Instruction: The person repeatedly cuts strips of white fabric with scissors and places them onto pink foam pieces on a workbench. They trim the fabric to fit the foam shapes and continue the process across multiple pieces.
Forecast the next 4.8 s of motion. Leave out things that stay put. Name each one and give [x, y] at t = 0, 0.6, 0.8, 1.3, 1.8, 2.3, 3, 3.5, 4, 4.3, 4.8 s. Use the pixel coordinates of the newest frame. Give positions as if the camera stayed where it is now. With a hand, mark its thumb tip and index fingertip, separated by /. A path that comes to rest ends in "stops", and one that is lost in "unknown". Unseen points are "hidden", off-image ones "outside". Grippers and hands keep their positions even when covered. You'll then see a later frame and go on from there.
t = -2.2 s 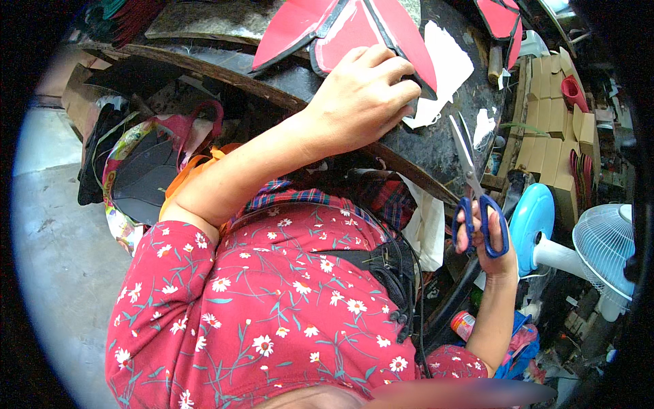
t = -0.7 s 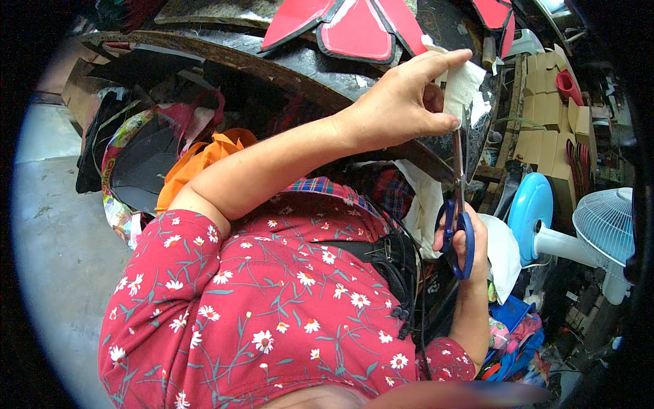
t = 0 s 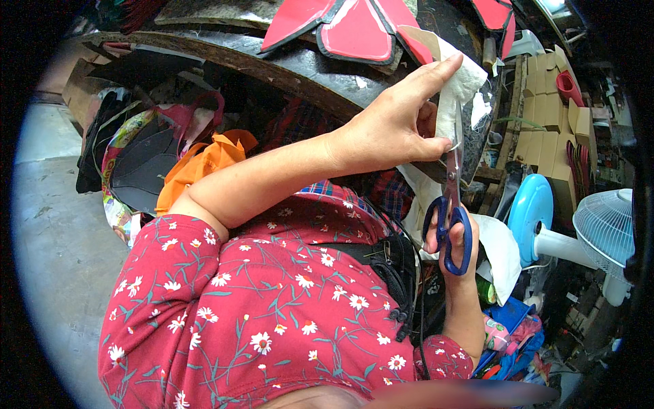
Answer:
blue-handled scissors: [453, 189] [447, 191] [446, 192] [443, 190] [441, 187] [437, 183] [441, 177] [443, 179] [450, 165] [458, 155] [480, 127]
white fabric piece: [456, 84] [449, 83] [445, 79] [445, 87] [444, 77] [437, 89] [434, 88] [433, 85] [445, 91] [451, 94] [472, 89]
left hand: [449, 149]/[457, 60] [436, 125]/[445, 47] [437, 126]/[441, 42] [437, 119]/[443, 54] [438, 134]/[441, 51] [441, 121]/[437, 53] [440, 114]/[435, 50] [432, 111]/[430, 43] [437, 123]/[438, 49] [445, 129]/[445, 54] [457, 111]/[463, 64]
right hand: [460, 228]/[434, 220] [446, 232]/[429, 220] [449, 232]/[427, 223] [448, 226]/[428, 221] [450, 227]/[423, 219] [448, 217]/[425, 217] [451, 204]/[422, 203] [454, 210]/[427, 214] [462, 192]/[433, 198] [470, 179]/[441, 189] [493, 140]/[463, 157]

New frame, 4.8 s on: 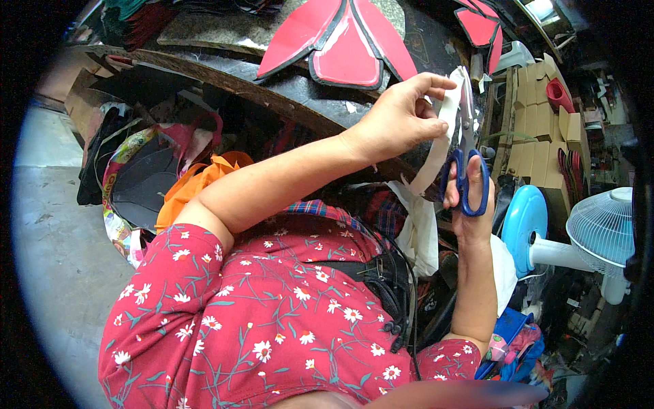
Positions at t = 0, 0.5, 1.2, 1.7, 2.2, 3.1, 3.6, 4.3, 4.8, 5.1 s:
blue-handled scissors: [466, 143] [463, 149] [462, 137] [457, 107] [458, 111] [460, 121] stops
white fabric piece: [457, 107] [432, 128] [431, 120] [436, 130] stops
pink three-lobed foam piece: [344, 43] [344, 43] [344, 43] [344, 43] [344, 43] [336, 65] [330, 61] [345, 66] stops
white fabric strip: hidden hidden hidden [395, 96] [425, 103] [334, 53] [345, 48] [368, 45] [381, 41] [383, 40]
left hand: [444, 129]/[449, 83] [409, 83]/[434, 76] [390, 74]/[418, 63] [395, 97]/[408, 58] [403, 133]/[424, 44] [278, 71]/[294, 52] [283, 76]/[320, 35] [312, 77]/[332, 61] [358, 59]/[371, 43] [357, 62]/[379, 41]
right hand: [480, 155]/[452, 173] [476, 168]/[448, 181] [468, 148]/[455, 168] [465, 115]/[478, 108] [438, 103]/[395, 75] [359, 33]/[342, 23] [370, 34]/[361, 24] [404, 27]/[396, 16] [399, 26]/[394, 13] [395, 25]/[389, 12]

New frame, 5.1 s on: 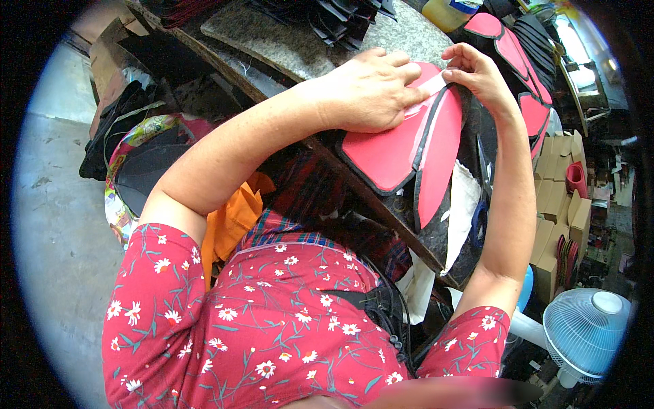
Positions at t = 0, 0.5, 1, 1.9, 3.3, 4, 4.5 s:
blue-handled scissors: [483, 198] [483, 198] [483, 198] [483, 198] [473, 117] [475, 118] [478, 123]
pink three-lobed foam piece: [405, 137] [405, 137] [405, 137] [410, 144] [397, 125] stops
white fabric strip: [429, 88] [431, 84] [409, 107] [461, 117] [407, 96] [403, 99] [394, 91]
left hand: [400, 108]/[427, 91] [398, 111]/[425, 91] [370, 140]/[390, 96] [407, 122]/[418, 86] [445, 34]/[444, 32] [440, 36]/[442, 34] [442, 65]/[438, 58]
right hand: [443, 73]/[441, 57] [453, 79]/[462, 45] [435, 89]/[442, 56] [481, 224]/[492, 212] [469, 140]/[491, 141] [470, 136]/[492, 142] [474, 145]/[498, 147]

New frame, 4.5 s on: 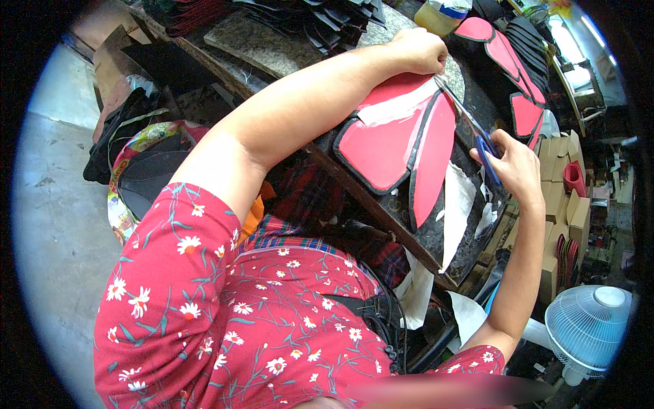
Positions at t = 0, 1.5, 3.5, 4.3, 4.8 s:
blue-handled scissors: [474, 129] [495, 180] [460, 288] [459, 292] [453, 303]
white fabric piece: [458, 204] [458, 204] [458, 204] [458, 204] [454, 224]
left hand: [440, 72]/[436, 66] [474, 55]/[484, 53] [440, 260]/[448, 251] [420, 237]/[434, 228] [454, 238]/[468, 205]
right hand: [472, 150]/[495, 152] [492, 189]/[509, 199] [458, 278]/[458, 286] [467, 302]/[444, 303] [454, 322]/[437, 313]

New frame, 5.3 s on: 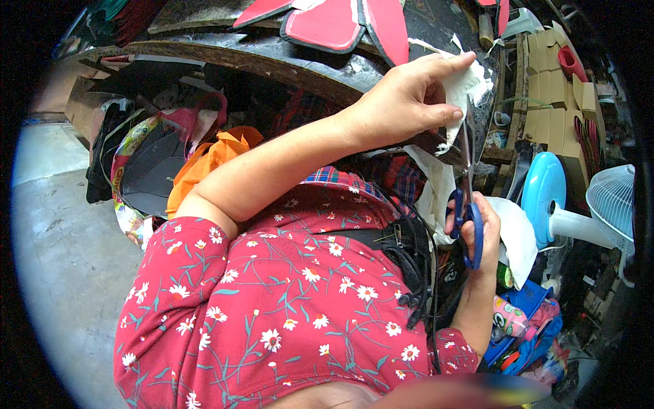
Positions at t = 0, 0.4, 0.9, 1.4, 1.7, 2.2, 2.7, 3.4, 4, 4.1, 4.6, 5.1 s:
blue-handled scissors: [467, 184] [460, 183] [459, 179] [456, 180] [455, 177] [455, 173] [458, 174] [464, 155] [472, 133] [482, 129] [463, 141] [479, 119]
white fabric piece: [463, 88] [462, 64] [468, 68] [453, 75] [456, 74] [455, 77] [441, 81] [458, 85] [460, 90] [465, 99] [463, 96] [452, 85]
white fabric strip: hidden hidden hidden hidden hidden hidden hidden hidden hidden hidden [394, 91] [442, 77]
left hand: [460, 117]/[470, 58] [458, 126]/[458, 39] [450, 137]/[459, 47] [451, 118]/[445, 40] [448, 126]/[444, 41] [444, 131]/[449, 52] [446, 114]/[430, 38] [456, 117]/[441, 42] [453, 102]/[452, 64] [442, 95]/[450, 73] [403, 78]/[436, 76] [423, 91]/[442, 87]
right hand: [462, 222]/[454, 204] [453, 229]/[444, 204] [459, 224]/[443, 203] [451, 216]/[443, 201] [461, 215]/[443, 204] [460, 203]/[444, 201] [471, 205]/[445, 198] [477, 177]/[450, 182] [486, 147]/[463, 161] [493, 148]/[464, 160] [463, 163]/[457, 165] [470, 125]/[489, 129]

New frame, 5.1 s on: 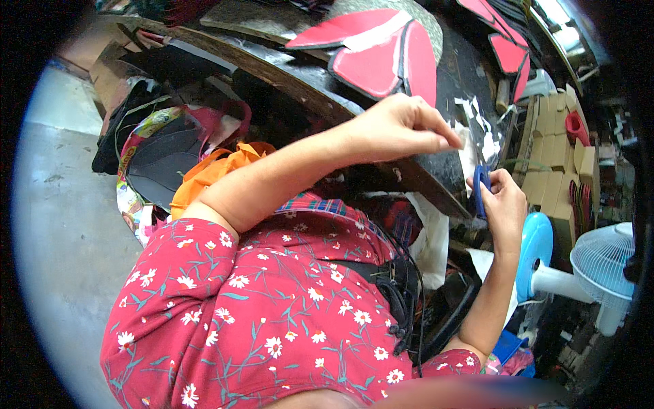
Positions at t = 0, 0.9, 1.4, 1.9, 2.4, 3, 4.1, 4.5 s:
pink three-lobed foam piece: [376, 53] [376, 53] [383, 50] [410, 63] [403, 60] [405, 55] [407, 42] [407, 42]
white fabric strip: [459, 136] [468, 199] [461, 114] [466, 78] [411, 65] [423, 68] [443, 63] [450, 70]
left hand: [441, 146]/[458, 144] [446, 190]/[461, 185] [384, 114]/[397, 81] [367, 58]/[389, 54] [363, 59]/[385, 50] [390, 89]/[396, 65] [422, 103]/[429, 75] [441, 108]/[436, 72]
right hand: [472, 180]/[488, 186] [454, 154]/[407, 141] [469, 125]/[464, 122] [483, 89]/[479, 87] [429, 67]/[431, 74] [447, 66]/[456, 77] [457, 54]/[464, 69] [455, 70]/[463, 80]

